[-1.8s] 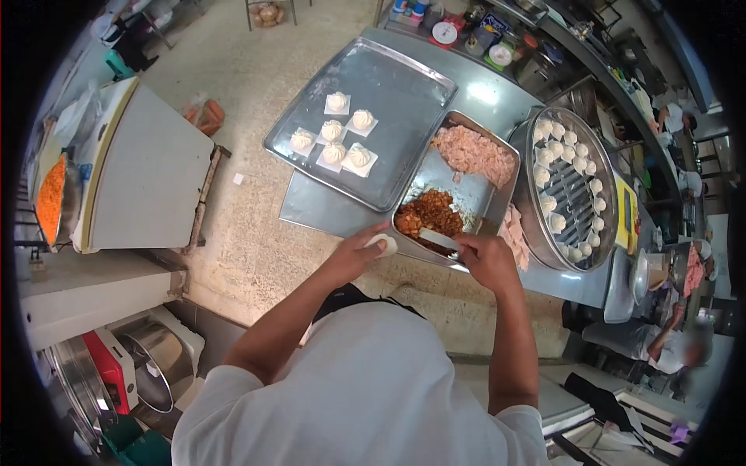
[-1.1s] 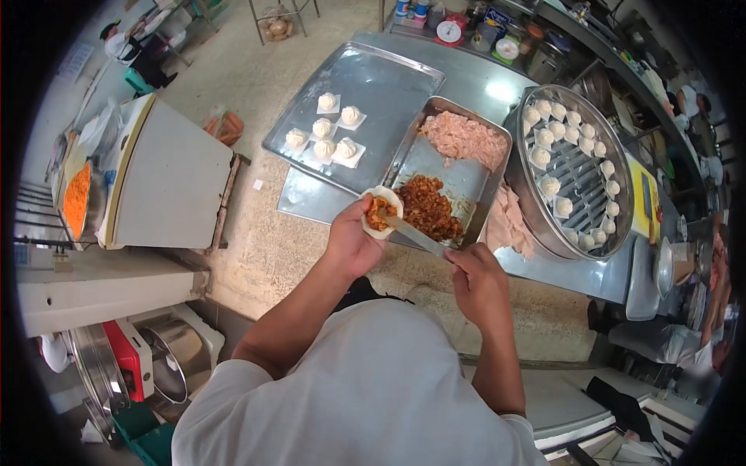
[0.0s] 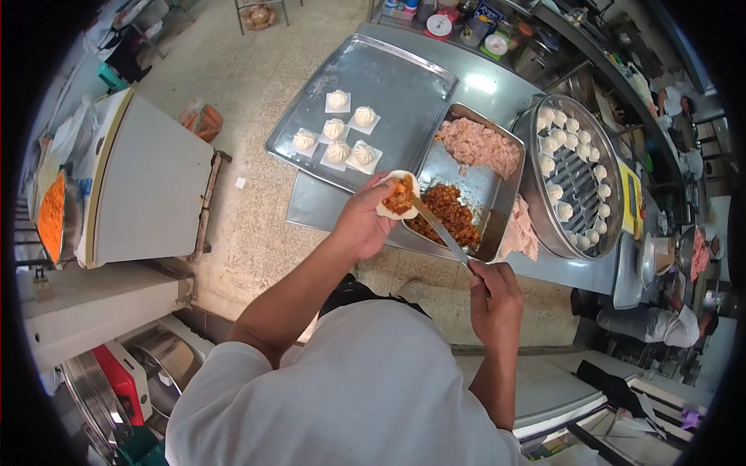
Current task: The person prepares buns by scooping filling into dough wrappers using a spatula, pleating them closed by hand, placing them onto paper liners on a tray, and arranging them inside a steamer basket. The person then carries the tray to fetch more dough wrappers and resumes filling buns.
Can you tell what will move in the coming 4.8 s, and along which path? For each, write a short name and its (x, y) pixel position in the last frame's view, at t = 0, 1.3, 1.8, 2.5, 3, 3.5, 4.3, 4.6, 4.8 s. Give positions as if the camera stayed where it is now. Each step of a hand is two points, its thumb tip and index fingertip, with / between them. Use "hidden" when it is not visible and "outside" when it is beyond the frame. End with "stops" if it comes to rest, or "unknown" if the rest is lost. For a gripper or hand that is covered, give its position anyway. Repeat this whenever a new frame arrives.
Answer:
metal spatula: (444, 234) (477, 250) (493, 260) stops
white dough wrapper bun: (399, 195) (429, 224) (438, 241) (497, 297) (490, 291) (451, 241) (484, 278) (496, 295) (490, 293)
left hand: (388, 179)/(399, 170) (431, 221)/(432, 201) (444, 249)/(452, 217) (504, 304)/(507, 275) (498, 303)/(508, 261) (452, 234)/(464, 226) (487, 280)/(492, 268) (496, 296)/(505, 280) (491, 295)/(500, 282)
right hand: (477, 276)/(476, 261) (495, 261)/(494, 256) (451, 258)/(456, 264) (521, 294)/(523, 294) (510, 288)/(515, 285) (480, 250)/(483, 255) (503, 279)/(506, 279) (513, 291)/(517, 290) (505, 292)/(510, 288)

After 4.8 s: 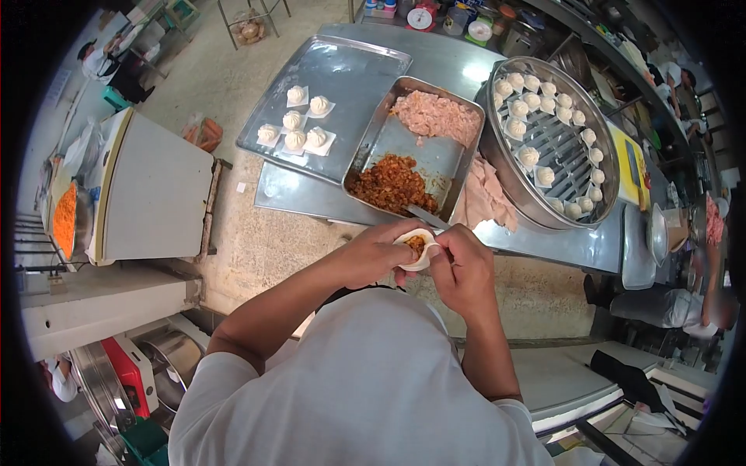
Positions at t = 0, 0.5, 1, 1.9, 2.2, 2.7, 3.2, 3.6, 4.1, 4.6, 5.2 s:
white dough wrapper bun: (416, 248) (358, 228) (337, 220) (410, 257) (388, 235) (314, 203) (317, 214) (369, 228) (418, 243) (404, 212) (310, 171)
left hand: (416, 250)/(434, 238) (365, 184)/(382, 215) (337, 171)/(354, 212) (408, 211)/(417, 240) (392, 193)/(399, 218) (310, 156)/(336, 195) (318, 166)/(342, 205) (356, 180)/(385, 210) (402, 193)/(428, 224) (359, 179)/(401, 198) (309, 154)/(314, 149)
right hand: (434, 247)/(439, 241) (371, 220)/(374, 212) (350, 219)/(353, 212) (425, 257)/(427, 252) (404, 236)/(408, 230) (325, 206)/(329, 197) (323, 218)/(322, 207) (385, 231)/(393, 223) (428, 247)/(437, 239) (390, 216)/(402, 190) (304, 169)/(315, 157)

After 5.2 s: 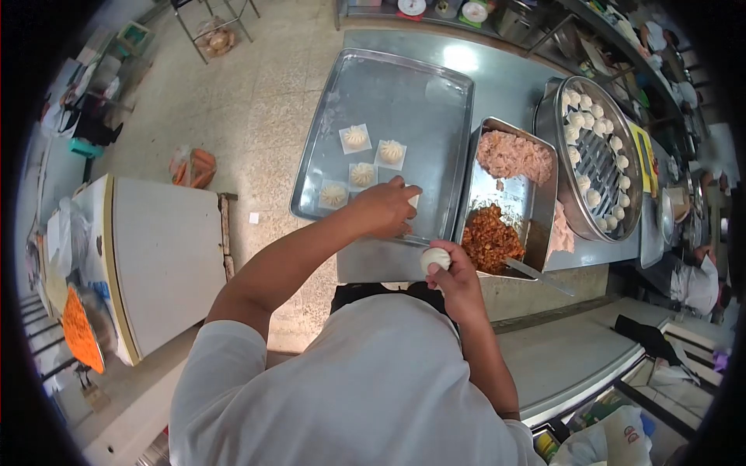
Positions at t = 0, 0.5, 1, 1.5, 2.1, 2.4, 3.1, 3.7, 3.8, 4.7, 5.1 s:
white dough wrapper bun: (435, 260) (414, 223) (399, 199) (410, 198) (416, 200) (404, 200) stops
pleated white bun: (411, 200) (402, 183) (409, 166) (416, 152) (416, 152) (416, 152) (416, 152) (416, 152) (416, 152) hidden hidden
left hand: (406, 224)/(407, 213) (424, 155)/(400, 180) (426, 143)/(409, 166) (419, 168)/(415, 161) (390, 200)/(379, 198) (381, 196)/(373, 194) (358, 190)/(365, 179) (384, 223)/(397, 210) (378, 234)/(390, 217) (383, 298)/(381, 283) (376, 260)/(374, 244)
right hand: (431, 260)/(433, 239) (406, 222)/(413, 206) (395, 202)/(405, 181) (406, 199)/(416, 180) (411, 202)/(422, 185) (407, 204)/(411, 181) (412, 212)/(422, 186) (415, 269)/(408, 264) (421, 276)/(414, 271) (402, 154)/(382, 135) (397, 157)/(383, 134)

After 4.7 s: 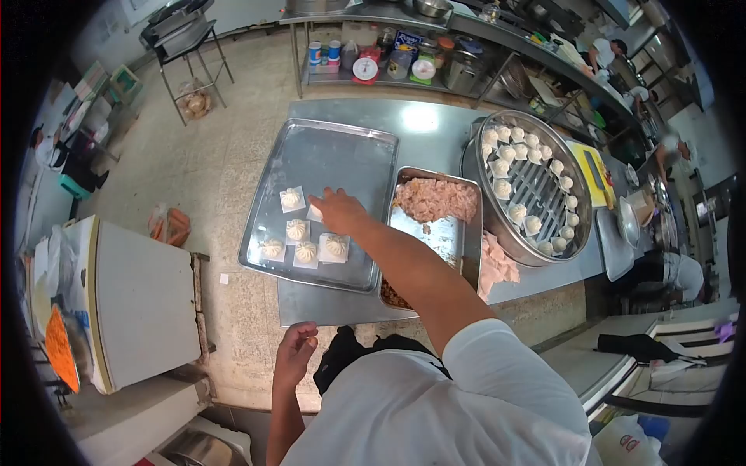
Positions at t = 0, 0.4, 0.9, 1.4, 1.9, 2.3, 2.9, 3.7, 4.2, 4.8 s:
pleated white bun: hidden hidden (523, 187) (543, 184) (558, 181) (566, 180) (555, 184) hidden hidden (559, 181)
pleated white bun: (317, 211) (318, 208) (523, 167) (560, 170) (545, 168) stops
pleated white bun: (297, 230) (297, 230) (297, 230) (297, 230) (297, 230) (297, 230) (297, 230) (297, 230) (292, 232) (507, 222)
left hand: (314, 337)/(313, 324) (298, 298)/(299, 286) (416, 272)/(414, 254) (564, 271)/(545, 255) (571, 244)/(551, 237) (568, 241)/(552, 232) (555, 265)/(545, 250) (438, 351)/(429, 333) (346, 394)/(340, 378) (435, 333)/(421, 307)
right hand: (328, 210)/(312, 195) (325, 213)/(313, 194) (524, 169)/(521, 154) (557, 172)/(560, 159) (543, 173)/(544, 158) (562, 177)/(566, 158) (553, 188)/(553, 175) (369, 242)/(348, 222) (309, 258)/(290, 241) (512, 240)/(497, 217)

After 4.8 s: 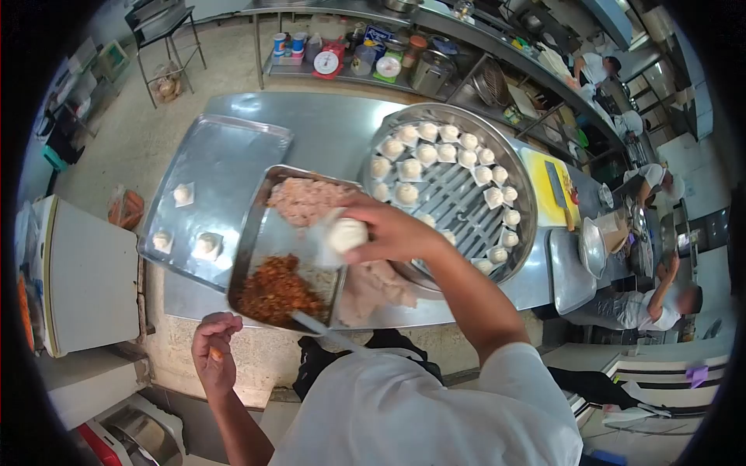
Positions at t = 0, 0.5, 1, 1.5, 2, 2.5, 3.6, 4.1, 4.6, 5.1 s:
pleated white bun: (347, 235) (487, 229) (500, 225) (487, 227) hidden hidden hidden (487, 228) stops
pleated white bun: (183, 193) (183, 193) (183, 193) (183, 193) (183, 193) (183, 193) (186, 235) (497, 230) (475, 242) (503, 228)
pleated white bun: (162, 240) (162, 240) (162, 240) (162, 240) (162, 240) (162, 240) (168, 238) (261, 225) (429, 210) (444, 199)
left hand: (215, 351)/(221, 321) (488, 288)/(467, 269) (513, 247)/(507, 235) (503, 244)/(494, 237) (502, 251)/(498, 236) (448, 279)/(439, 250) (177, 248)/(174, 241) (179, 227)/(183, 228) (446, 225)/(436, 214) (460, 217)/(450, 205)
right hand: (349, 261)/(337, 227) (495, 236)/(493, 213) (505, 221)/(498, 204) (504, 222)/(495, 211) (498, 227)/(492, 209) (450, 198)/(443, 185) (187, 243)/(179, 233) (494, 234)/(493, 216) (479, 246)/(474, 226) (503, 238)/(498, 224)

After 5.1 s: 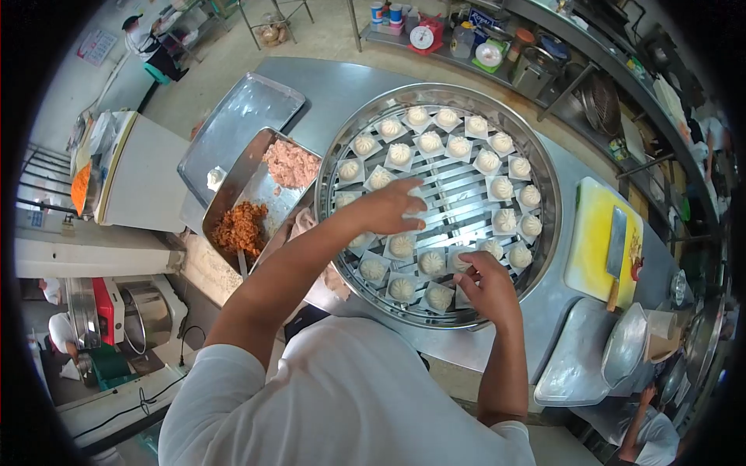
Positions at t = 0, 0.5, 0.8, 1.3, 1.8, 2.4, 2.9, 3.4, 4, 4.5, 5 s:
pleated white bun: (491, 250) (491, 250) (491, 250) (491, 250) (491, 250) (491, 250) (491, 250) (460, 259) stops
pleated white bun: (505, 220) (505, 220) (505, 220) (505, 220) (505, 220) (505, 220) (505, 220) (505, 220) (505, 220) (486, 249) (500, 218)
pleated white bun: (463, 261) hidden hidden hidden hidden (430, 261) (426, 263) (432, 262) (436, 263) (436, 262) (465, 262)
left hand: (419, 225)/(420, 207) (277, 257)/(291, 244) (334, 289)/(340, 268) (364, 262)/(372, 240) (374, 238)/(385, 229) (384, 259)/(401, 249) (388, 269)/(404, 258) (414, 283)/(434, 277) (417, 285)/(435, 277) (417, 285)/(436, 275) (442, 286)/(462, 276)
right hand: (459, 273)/(463, 254) (408, 210)/(404, 188) (412, 216)/(413, 185) (423, 239)/(427, 224) (401, 253)/(398, 233) (435, 275)/(439, 247) (429, 276)/(432, 247) (464, 269)/(464, 247) (516, 261)/(527, 247) (485, 253)/(492, 234) (494, 227)/(506, 205)

